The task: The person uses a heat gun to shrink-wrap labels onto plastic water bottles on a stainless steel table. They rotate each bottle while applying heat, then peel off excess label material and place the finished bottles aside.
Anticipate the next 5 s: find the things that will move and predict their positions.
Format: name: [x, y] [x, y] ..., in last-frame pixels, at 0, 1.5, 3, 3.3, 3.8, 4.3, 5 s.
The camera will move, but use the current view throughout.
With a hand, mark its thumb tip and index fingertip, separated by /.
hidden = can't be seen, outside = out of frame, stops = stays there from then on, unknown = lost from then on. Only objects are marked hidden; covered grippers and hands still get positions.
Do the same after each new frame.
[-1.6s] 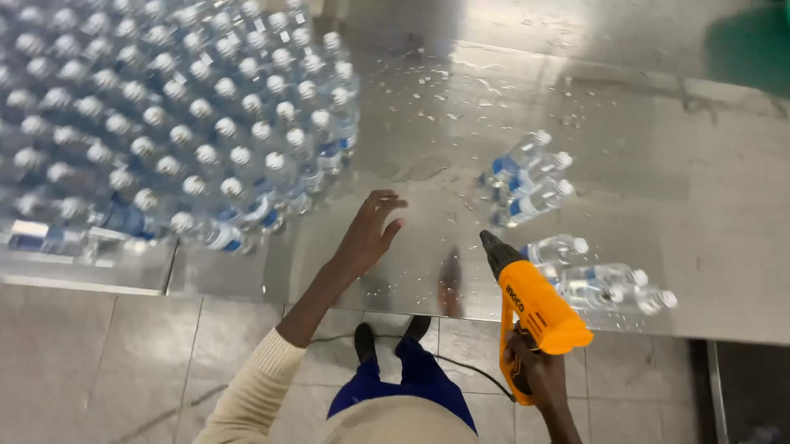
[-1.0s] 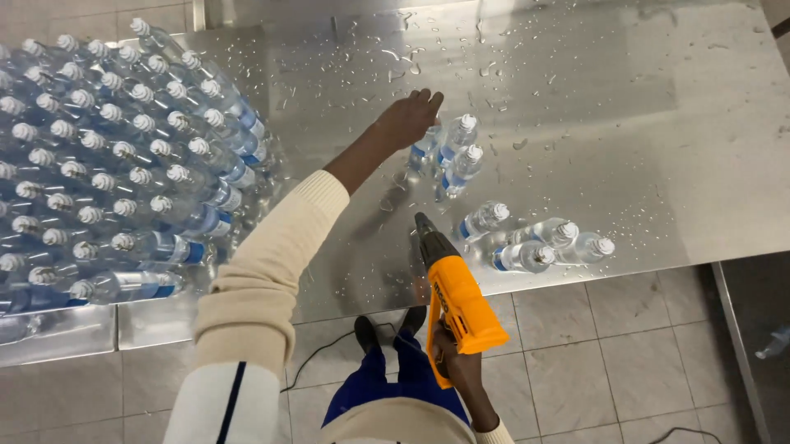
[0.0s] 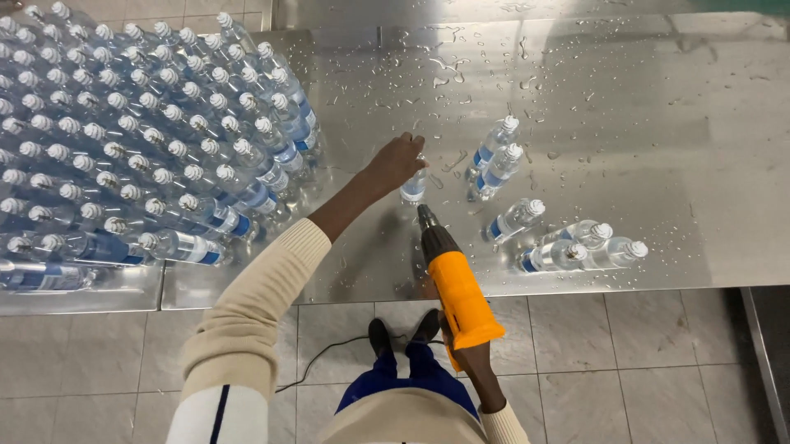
orange heat gun: [459, 292] [443, 286] [476, 320] [453, 308] [455, 300] [448, 297] [451, 288]
blue-labeled water bottle: [413, 181] [391, 177] hidden hidden hidden hidden hidden
blue-labeled water bottle: [497, 171] [497, 171] [421, 189] [402, 189] [404, 183] stops
left hand: [426, 166]/[417, 151] [378, 167]/[385, 162] [435, 161]/[425, 142] [412, 172]/[407, 145] [411, 168]/[409, 155] [406, 161]/[408, 153] [408, 172]/[411, 150]
right hand: [439, 319]/[445, 306] [431, 316]/[436, 315] [452, 345]/[460, 330] [435, 337]/[442, 324] [435, 330]/[442, 320] [434, 325]/[443, 316] [431, 310]/[441, 297]

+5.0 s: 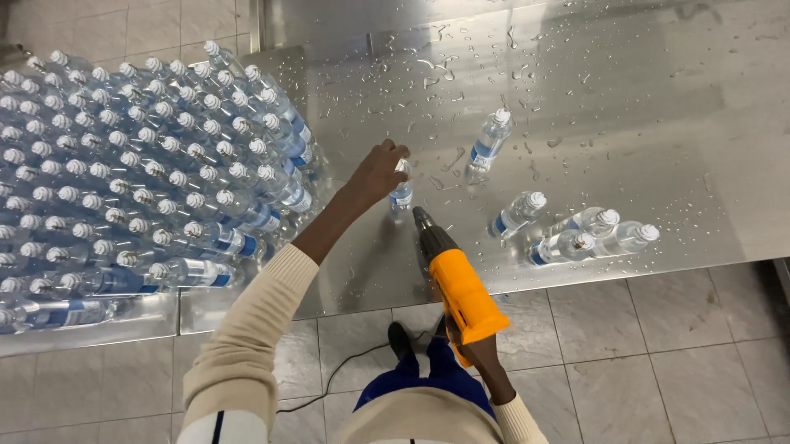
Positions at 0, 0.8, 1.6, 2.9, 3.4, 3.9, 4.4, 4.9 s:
orange heat gun: [463, 290] [473, 301] [493, 302] [458, 302] [458, 301] [457, 302] [458, 311] [464, 330]
blue-labeled water bottle: [400, 189] [278, 218] stops
blue-labeled water bottle: [489, 142] [489, 142] [475, 153] [398, 193] [390, 192] [368, 196] [254, 242] [253, 240]
left hand: [408, 177]/[409, 155] [260, 214]/[267, 200] [482, 128]/[479, 118] [404, 176]/[396, 162] [377, 180]/[396, 166] [355, 191]/[356, 178] [230, 249]/[239, 229] [539, 209]/[545, 176]
right hand: [444, 314]/[454, 300] [462, 333]/[468, 341] [467, 326]/[478, 340] [434, 325]/[442, 347] [440, 327]/[441, 330] [442, 329]/[449, 337] [445, 336]/[450, 331] [474, 361]/[477, 356]

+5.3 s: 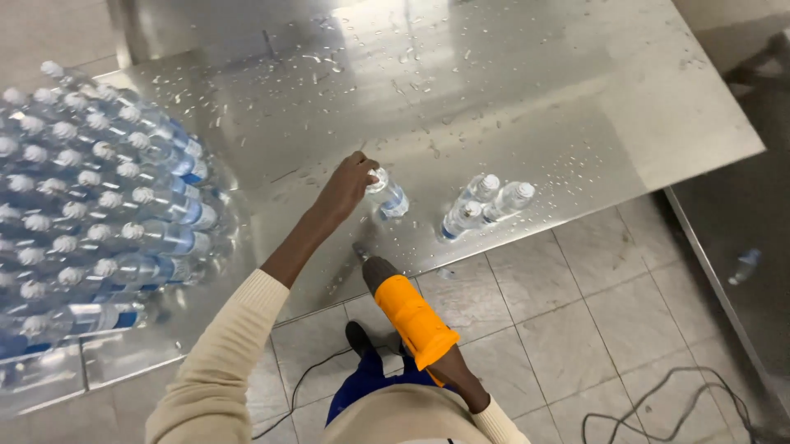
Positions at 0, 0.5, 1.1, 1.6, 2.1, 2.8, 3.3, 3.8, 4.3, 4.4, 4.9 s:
orange heat gun: [411, 317] [402, 290] [402, 293] [401, 286] [388, 290] [394, 292] [376, 307] [388, 308] [386, 311] [384, 311] [370, 304]
blue-labeled water bottle: [386, 194] [307, 204] [304, 206] [292, 207] [285, 211] [177, 301] [124, 307] [143, 299] [137, 308] [139, 325] [116, 360]
left hand: [374, 177]/[377, 168] [302, 199]/[300, 172] [294, 194]/[286, 184] [281, 197]/[286, 188] [275, 209]/[283, 186] [149, 304]/[144, 288] [94, 308]/[68, 290] [166, 308]/[132, 311] [166, 310]/[155, 316] [166, 322]/[158, 320] [135, 382]/[118, 344]
right hand: [431, 328]/[431, 326] [405, 323]/[414, 329] [393, 326]/[400, 331] [385, 319]/[391, 323] [374, 323]/[380, 327] [386, 321]/[398, 326] [369, 338]/[376, 336] [381, 343]/[389, 342] [380, 350]/[386, 344] [377, 344]/[386, 350] [366, 332]/[373, 339]

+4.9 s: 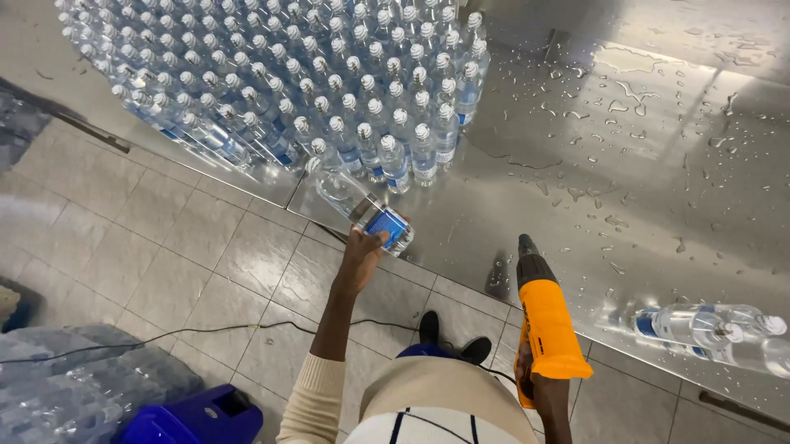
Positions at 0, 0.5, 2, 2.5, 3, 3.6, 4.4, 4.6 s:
orange heat gun: [548, 324] [551, 352] outside outside outside outside outside outside
blue-labeled water bottle: [362, 208] [344, 198] hidden hidden hidden hidden hidden hidden
blue-labeled water bottle: [683, 328] [683, 328] [691, 335] [685, 347] [674, 337] [675, 337] [662, 332] [665, 333]
left hand: [388, 236]/[386, 201] [378, 215]/[345, 191] [714, 336]/[727, 323] [701, 343]/[728, 334] [694, 331]/[719, 322] [698, 336]/[720, 326] [693, 337]/[706, 320] [695, 339]/[708, 320]
right hand: [529, 343]/[523, 353] [527, 368]/[538, 361] outside outside outside outside outside outside

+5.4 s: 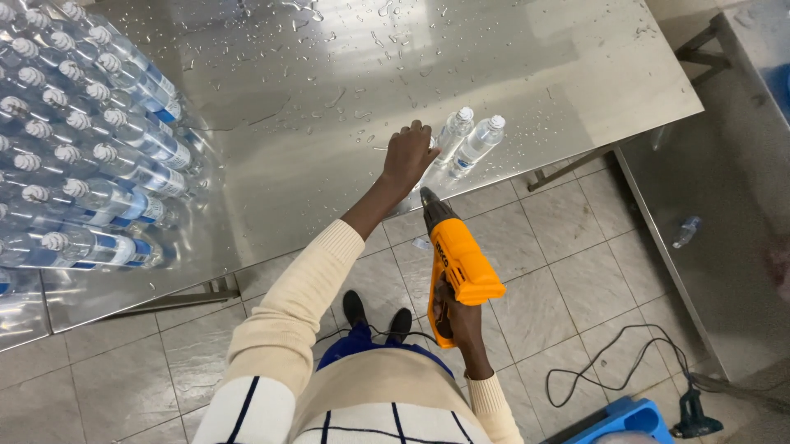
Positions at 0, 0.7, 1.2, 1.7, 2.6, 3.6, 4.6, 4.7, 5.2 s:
orange heat gun: [462, 258] [470, 257] [468, 255] [469, 254] [475, 257] [466, 259] [446, 251] stops
blue-labeled water bottle: [423, 164] [415, 169] [414, 167] [414, 166] [410, 167] [406, 167] [390, 167] [387, 168] [382, 174]
left hand: [439, 150]/[427, 141] [423, 157]/[428, 139] [412, 156]/[428, 145] [409, 154]/[427, 149] [411, 156]/[422, 141] [419, 154]/[410, 136] [389, 152]/[394, 136] [393, 152]/[392, 137] [394, 154]/[378, 147]
right hand: [436, 277]/[435, 294] [444, 280]/[443, 288] [442, 280]/[444, 291] [447, 281]/[449, 293] [454, 287]/[454, 299] [445, 287]/[441, 287] [421, 281]/[421, 286] stops

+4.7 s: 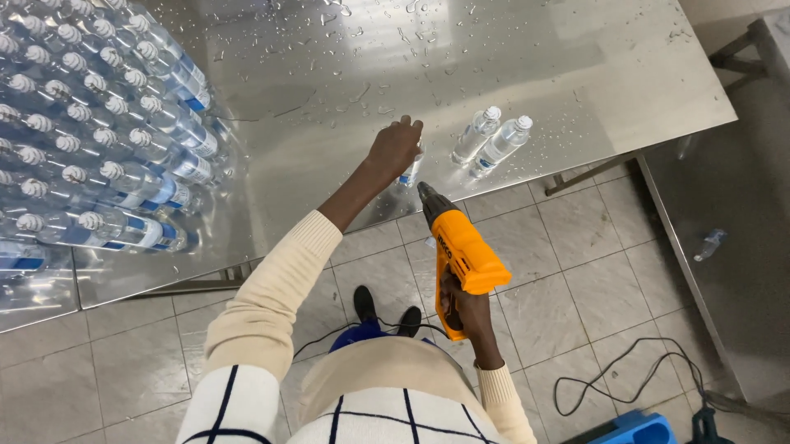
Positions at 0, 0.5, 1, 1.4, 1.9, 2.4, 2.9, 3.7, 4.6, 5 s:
orange heat gun: [465, 248] [464, 249] [460, 257] [442, 279] [449, 272] [452, 265] [447, 266] [453, 266] [446, 263] [453, 266]
blue-labeled water bottle: [410, 165] [405, 171] [381, 183] [387, 207] [397, 209] [398, 207] [396, 206] stops
left hand: [417, 150]/[417, 135] [418, 152]/[403, 144] [369, 178]/[358, 180] [384, 232]/[377, 239] [405, 236]/[390, 243] [405, 239]/[391, 244] [406, 235]/[388, 240] [404, 232]/[387, 237] [399, 228]/[383, 234] [402, 230]/[384, 231]
right hand: [441, 276]/[440, 280] [440, 276]/[438, 282] [434, 283]/[435, 298] [430, 313]/[435, 321] [436, 309]/[437, 314] [437, 299]/[439, 297] [429, 302]/[437, 312] [439, 293]/[442, 293] [424, 287]/[428, 303] [437, 292]/[437, 293]

